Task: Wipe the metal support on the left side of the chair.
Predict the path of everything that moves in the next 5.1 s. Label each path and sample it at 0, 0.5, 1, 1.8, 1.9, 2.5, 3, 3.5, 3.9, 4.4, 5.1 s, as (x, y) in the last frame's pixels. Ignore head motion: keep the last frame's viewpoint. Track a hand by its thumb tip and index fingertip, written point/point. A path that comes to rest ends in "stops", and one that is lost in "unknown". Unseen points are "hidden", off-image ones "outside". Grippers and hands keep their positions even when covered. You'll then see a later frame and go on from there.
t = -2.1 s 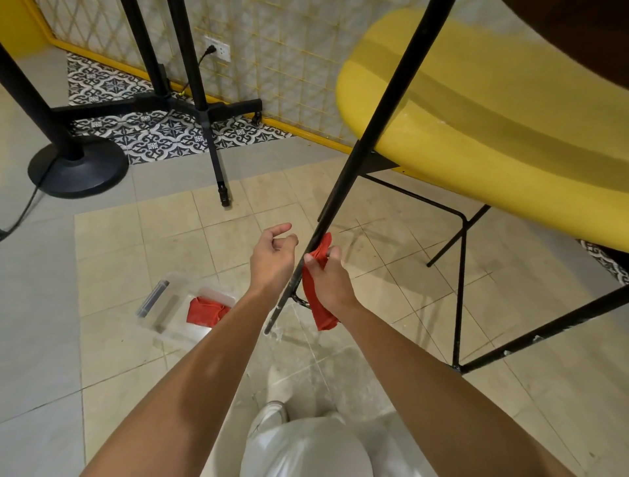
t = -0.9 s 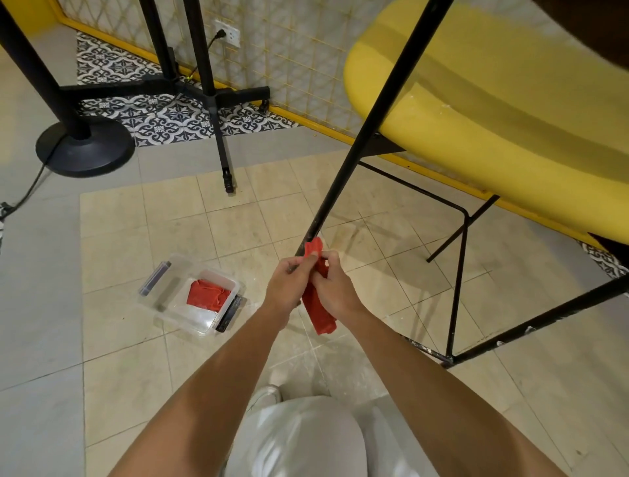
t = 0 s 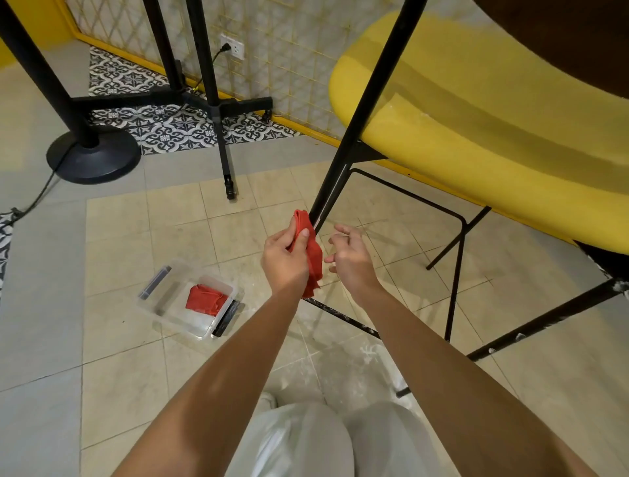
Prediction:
red cleaning cloth: (309, 252) (309, 253) (296, 272) (294, 267) (291, 268) (319, 226) (308, 255) (296, 270) (292, 284) (290, 287) (325, 294)
left hand: (302, 229)/(292, 217) (303, 235)/(295, 222) (286, 255)/(291, 246) (291, 242)/(298, 233) (288, 241)/(299, 236) (309, 192)/(315, 180) (304, 232)/(293, 213) (291, 253)/(291, 235) (281, 268)/(291, 254) (285, 273)/(286, 255) (295, 279)/(297, 281)
right hand: (335, 231)/(333, 224) (331, 227)/(318, 229) (322, 237)/(311, 239) (327, 234)/(312, 233) (327, 233)/(311, 232) (347, 209)/(323, 210) (348, 226)/(331, 221) (323, 248)/(308, 250) (315, 247)/(301, 251) (300, 270)/(291, 279) (318, 290)/(321, 274)

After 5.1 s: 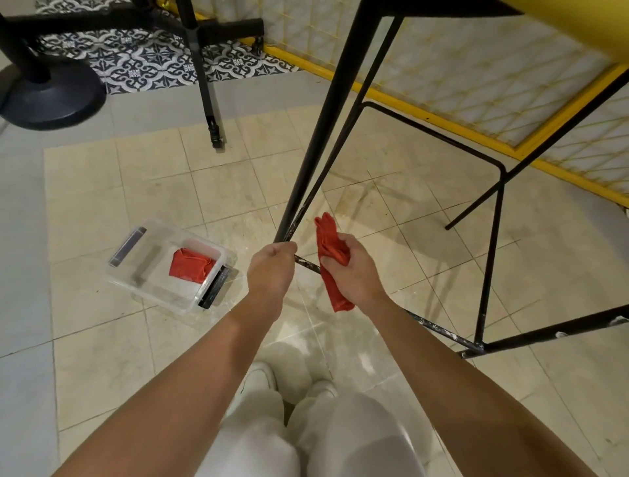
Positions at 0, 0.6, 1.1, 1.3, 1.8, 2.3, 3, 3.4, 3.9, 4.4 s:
red cleaning cloth: (332, 260) (302, 193) (288, 214) (288, 222) (291, 227) (296, 232) (312, 227) (300, 222) (289, 239) (291, 251)
left hand: (292, 241)/(296, 243) (263, 210)/(269, 208) (265, 218)/(271, 213) (258, 216)/(264, 209) (255, 217)/(264, 210) (259, 214)/(269, 207) (265, 214)/(274, 204) (259, 222)/(271, 211) (250, 234)/(259, 225) (248, 241)/(258, 233)
right hand: (324, 255)/(327, 234) (318, 210)/(305, 188) (314, 230)/(285, 212) (312, 234)/(279, 218) (317, 235)/(285, 216) (315, 239)/(285, 227) (315, 226)/(304, 203) (316, 235)/(295, 208) (305, 251)/(281, 232) (313, 261)/(288, 241)

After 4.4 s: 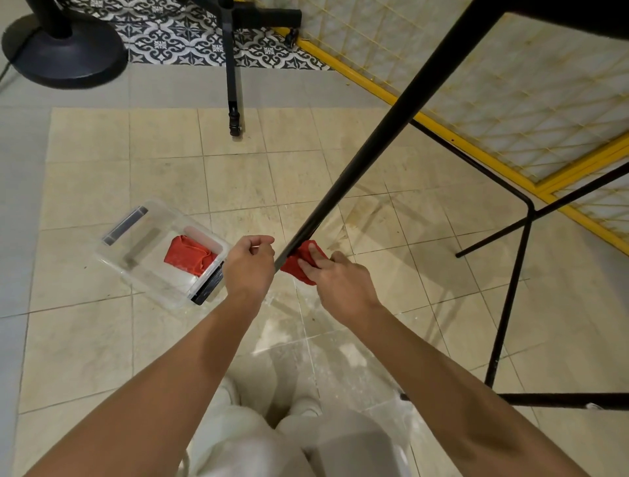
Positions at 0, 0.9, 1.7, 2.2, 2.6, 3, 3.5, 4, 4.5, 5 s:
red cleaning cloth: (303, 262) (299, 262) (300, 273) (258, 294) (288, 265) (281, 275) (279, 278) (272, 285) (271, 282) (260, 290)
left hand: (259, 244)/(271, 237) (254, 251)/(268, 244) (280, 260)/(273, 264) (244, 263)/(249, 258) (280, 246)/(285, 234) (275, 258)/(281, 246) (272, 266)/(277, 249) (267, 268)/(273, 258) (267, 266)/(274, 259) (256, 273)/(265, 274)
right hand: (325, 276)/(301, 250) (320, 274)/(301, 248) (310, 287)/(292, 259) (274, 295)/(280, 266) (295, 256)/(305, 234) (287, 267)/(293, 241) (279, 287)/(282, 260) (279, 280)/(278, 269) (275, 277)/(283, 265) (258, 290)/(277, 270)

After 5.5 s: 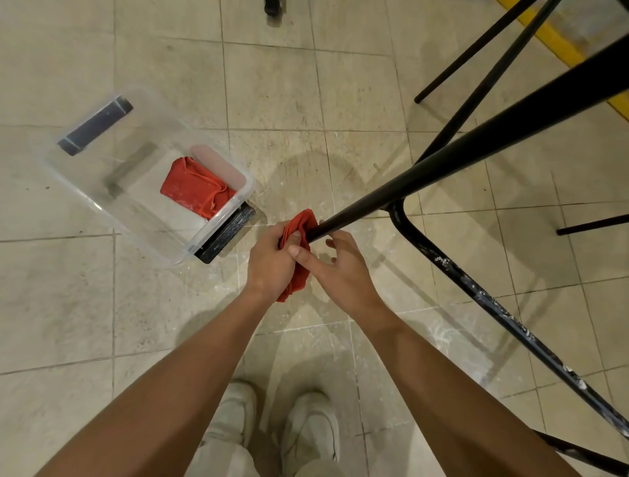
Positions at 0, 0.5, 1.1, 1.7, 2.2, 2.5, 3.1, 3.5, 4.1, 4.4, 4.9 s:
red cleaning cloth: (298, 252) (290, 257) (295, 256) (344, 241) (336, 247) (323, 286) (334, 275) (303, 277) (308, 270) (298, 276) (338, 284)
left hand: (296, 228)/(309, 231) (288, 238)/(302, 234) (293, 239)/(302, 231) (352, 213)/(353, 185) (339, 215)/(343, 197) (332, 239)/(319, 236) (300, 220)/(323, 219) (269, 220)/(284, 216) (278, 229)/(286, 229) (282, 230)/(290, 231) (317, 220)/(322, 210)
right hand: (291, 244)/(313, 224) (289, 261)/(314, 228) (285, 264)/(314, 229) (364, 247)/(350, 214) (362, 260)/(347, 233) (331, 264)/(327, 236) (346, 242)/(358, 209) (309, 253)/(303, 250) (307, 248)/(307, 233) (292, 256)/(293, 240) (334, 258)/(327, 250)

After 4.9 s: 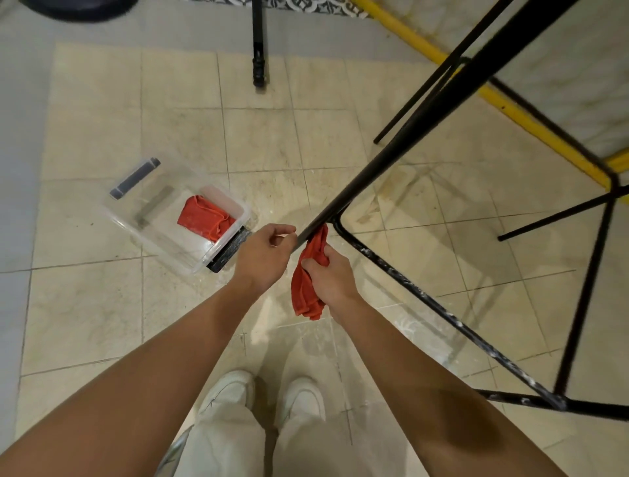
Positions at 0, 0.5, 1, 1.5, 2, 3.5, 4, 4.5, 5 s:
red cleaning cloth: (309, 274) (372, 276) (356, 208) (357, 235) (366, 251) (369, 239) (406, 266) (425, 288) (390, 266)
left hand: (291, 232)/(295, 226) (340, 222)/(344, 218) (319, 216)/(323, 209) (327, 224)/(328, 217) (328, 223)/(331, 216) (367, 236)/(357, 209) (404, 268)/(408, 243) (426, 289)/(426, 264) (379, 273)/(388, 242)
right hand: (305, 257)/(300, 252) (370, 259)/(365, 217) (364, 225)/(348, 186) (372, 260)/(357, 225) (382, 276)/(371, 232) (432, 278)/(448, 237) (442, 295)/(452, 257) (458, 320)/(473, 284) (458, 334)/(475, 298)

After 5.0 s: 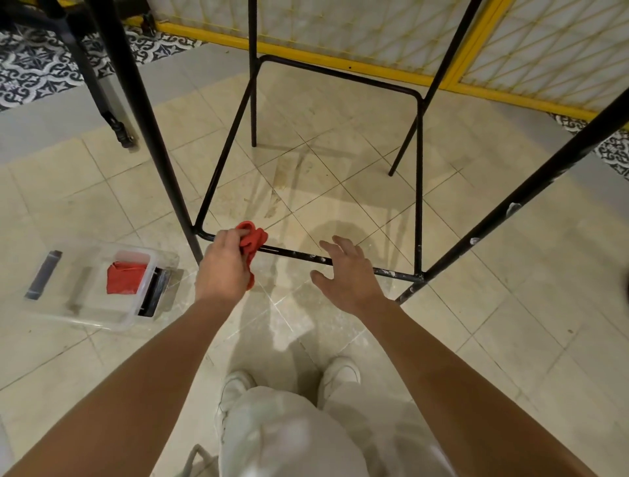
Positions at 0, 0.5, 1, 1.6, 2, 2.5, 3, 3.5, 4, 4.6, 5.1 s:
red cleaning cloth: (252, 245) (271, 249) (248, 252) (289, 262) (332, 271) (321, 269) (334, 266) (353, 272) (285, 259) (365, 274) (357, 272)
left hand: (244, 254)/(242, 228) (260, 269)/(269, 230) (249, 271)/(243, 230) (283, 261)/(288, 235) (329, 281)/(334, 249) (311, 263)/(317, 246) (325, 283)/(333, 244) (347, 276)/(352, 252) (280, 256)/(282, 234) (359, 270)/(363, 253) (350, 265)/(352, 248)
right hand: (311, 268)/(321, 237) (302, 261)/(310, 228) (310, 257)/(317, 225) (341, 265)/(348, 231) (349, 276)/(358, 239) (364, 281)/(373, 242) (365, 284)/(375, 244) (361, 283)/(372, 243) (350, 283)/(361, 244) (369, 288)/(384, 246) (399, 298)/(405, 259)

